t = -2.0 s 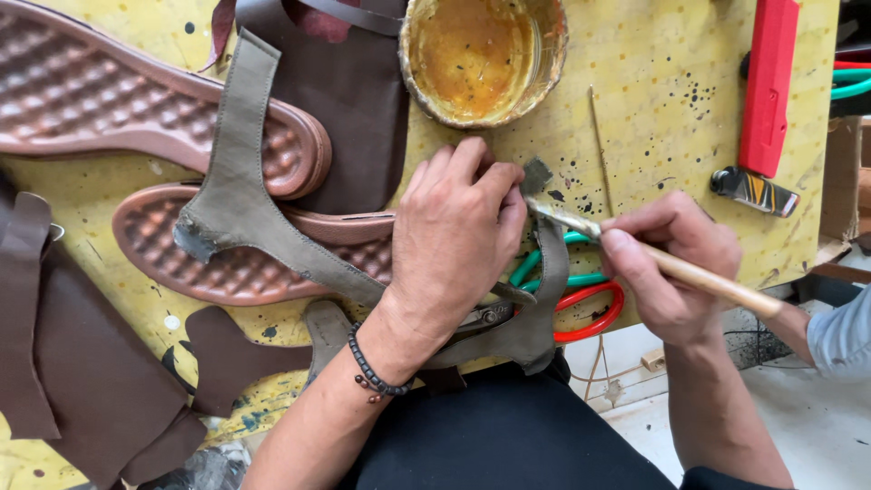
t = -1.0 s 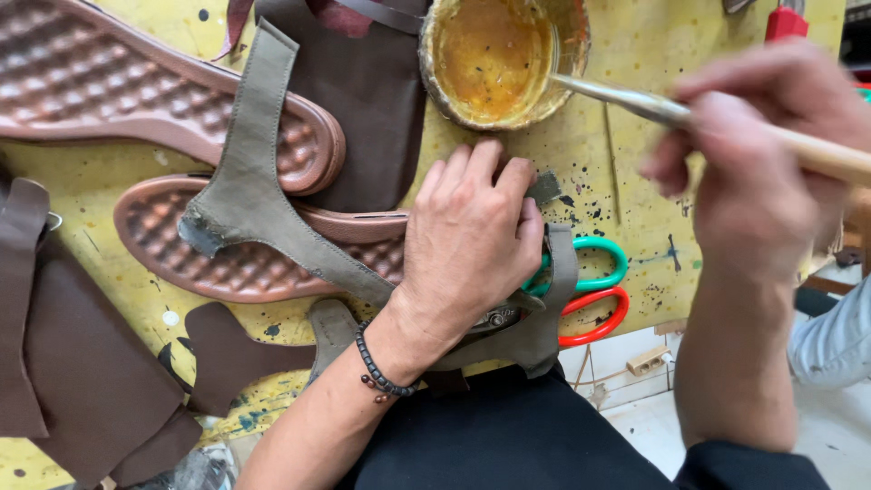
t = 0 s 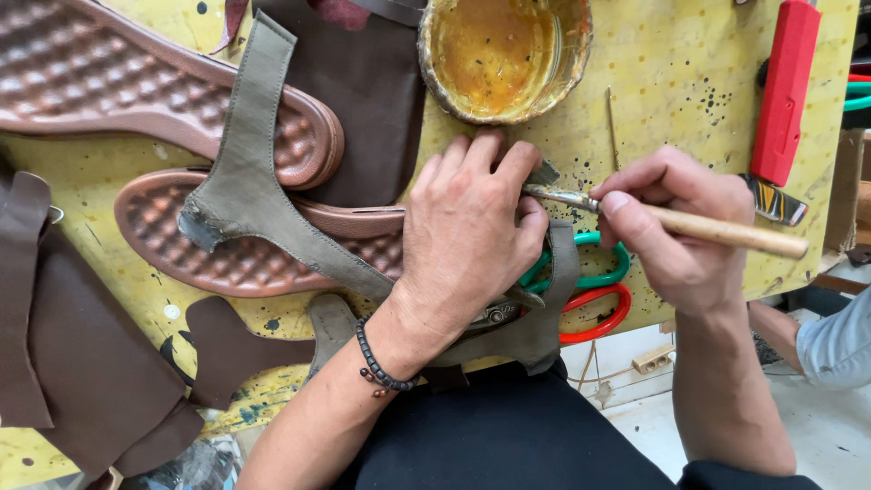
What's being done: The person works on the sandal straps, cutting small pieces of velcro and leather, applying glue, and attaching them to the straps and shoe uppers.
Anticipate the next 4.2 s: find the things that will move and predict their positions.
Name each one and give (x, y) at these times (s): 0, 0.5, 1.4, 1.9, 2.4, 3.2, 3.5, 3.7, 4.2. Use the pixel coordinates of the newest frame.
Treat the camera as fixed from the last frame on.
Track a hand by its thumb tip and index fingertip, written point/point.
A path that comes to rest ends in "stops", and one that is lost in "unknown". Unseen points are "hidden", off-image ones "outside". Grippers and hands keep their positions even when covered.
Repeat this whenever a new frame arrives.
wooden-handled glue brush: (667, 220) (709, 200) (628, 182) (647, 173) (604, 261) (530, 412) (639, 417) (691, 336) (684, 306)
left hand: (525, 209)/(526, 179) (528, 214)/(526, 189) (514, 201)/(538, 193) (570, 283)/(577, 291) outside/(365, 486) (275, 448)/(243, 449) (283, 439)/(269, 420) (347, 439)/(330, 449) (379, 404)/(290, 386)
right hand: (610, 200)/(603, 204) (667, 188)/(651, 195) (584, 185)/(614, 142) (623, 169)/(644, 134) (602, 328)/(579, 301) (506, 425)/(541, 377) (625, 405)/(667, 385) (647, 336)/(704, 307) (648, 310)/(688, 270)

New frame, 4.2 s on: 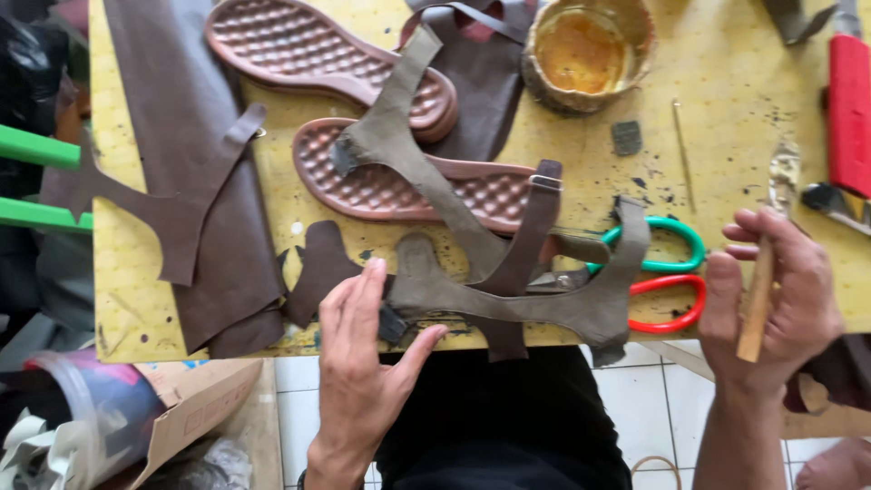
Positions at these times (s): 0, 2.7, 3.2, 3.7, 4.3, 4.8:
wooden-handled glue brush: (765, 259) hidden hidden hidden hidden (467, 219)
olive leather sandal strap: (506, 308) (506, 308) (506, 308) (506, 308) (357, 123) (311, 148)
brown leather strap with buckle: (174, 218) (174, 218) (126, 188) (175, 268) (230, 302) (256, 296)
left hand: (442, 334)/(378, 273) (168, 189)/(136, 172) (231, 183)/(202, 154) (253, 235)/(251, 225) (321, 280)/(332, 263) (362, 265)/(365, 236)

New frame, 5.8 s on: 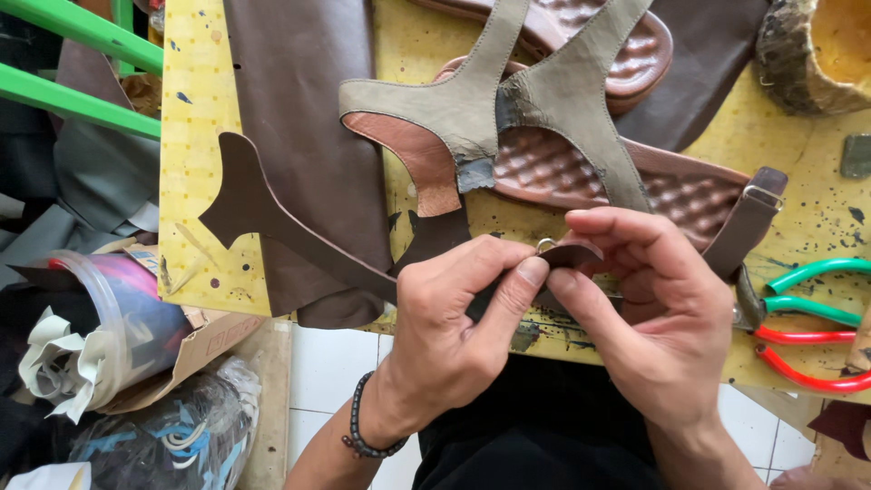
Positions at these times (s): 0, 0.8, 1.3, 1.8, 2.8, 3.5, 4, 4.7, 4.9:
brown leather strap with buckle: (381, 283) (403, 294) (453, 328) outside (579, 400) (392, 182) (394, 170) (434, 223) (449, 235)
left hand: (537, 271)/(544, 271) (549, 323)/(557, 295) (571, 393)/(570, 366) unknown
right hand: (562, 280)/(582, 229) (611, 313)/(615, 247) (608, 373)/(595, 361) (710, 473)/(689, 456) (668, 308)/(674, 312) (645, 336)/(632, 298) (515, 313)/(528, 251) (580, 373)/(594, 318) (611, 383)/(638, 333)

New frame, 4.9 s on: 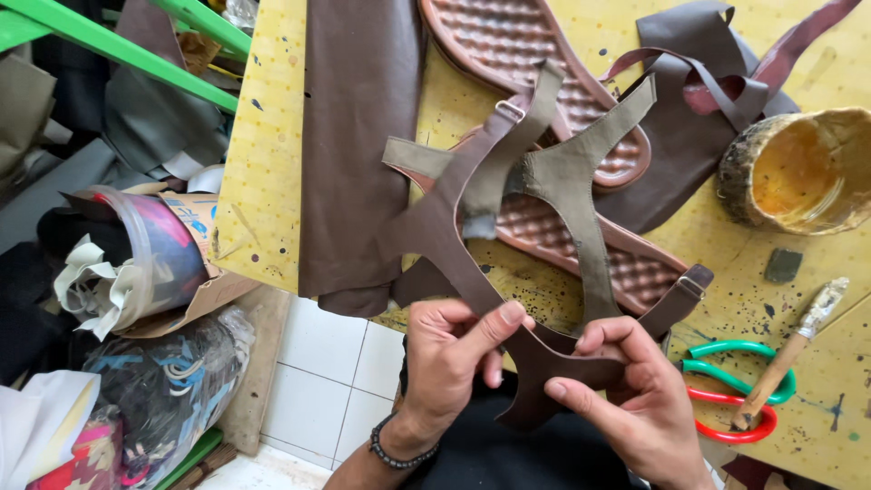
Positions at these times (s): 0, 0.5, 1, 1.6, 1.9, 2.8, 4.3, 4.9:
olive leather sandal strap: (487, 184) (487, 184) (487, 184) (487, 184) (487, 184) (487, 184) (528, 275) (583, 388)
brown leather strap with buckle: (456, 259) (455, 289) (441, 220) (288, 202) (315, 192) (371, 208) (312, 170) (312, 170)
brown leather strap with buckle: (660, 316) (660, 316) (660, 316) (517, 317) (524, 348) (395, 310) (315, 205) (315, 205)
left hand: (524, 317)/(522, 346) (461, 294)/(469, 336) (440, 250)/(442, 255) (342, 253)/(321, 249) (365, 258)/(293, 231) (394, 280)/(408, 240) (497, 301)/(485, 249) (562, 398)/(565, 376)
right hand: (555, 394)/(584, 361) (573, 408)/(598, 369) (583, 291)/(613, 241) (522, 352)/(530, 308) (527, 391)/(524, 345) (436, 365)/(429, 300) (575, 343)/(550, 332) (622, 380)/(617, 356)

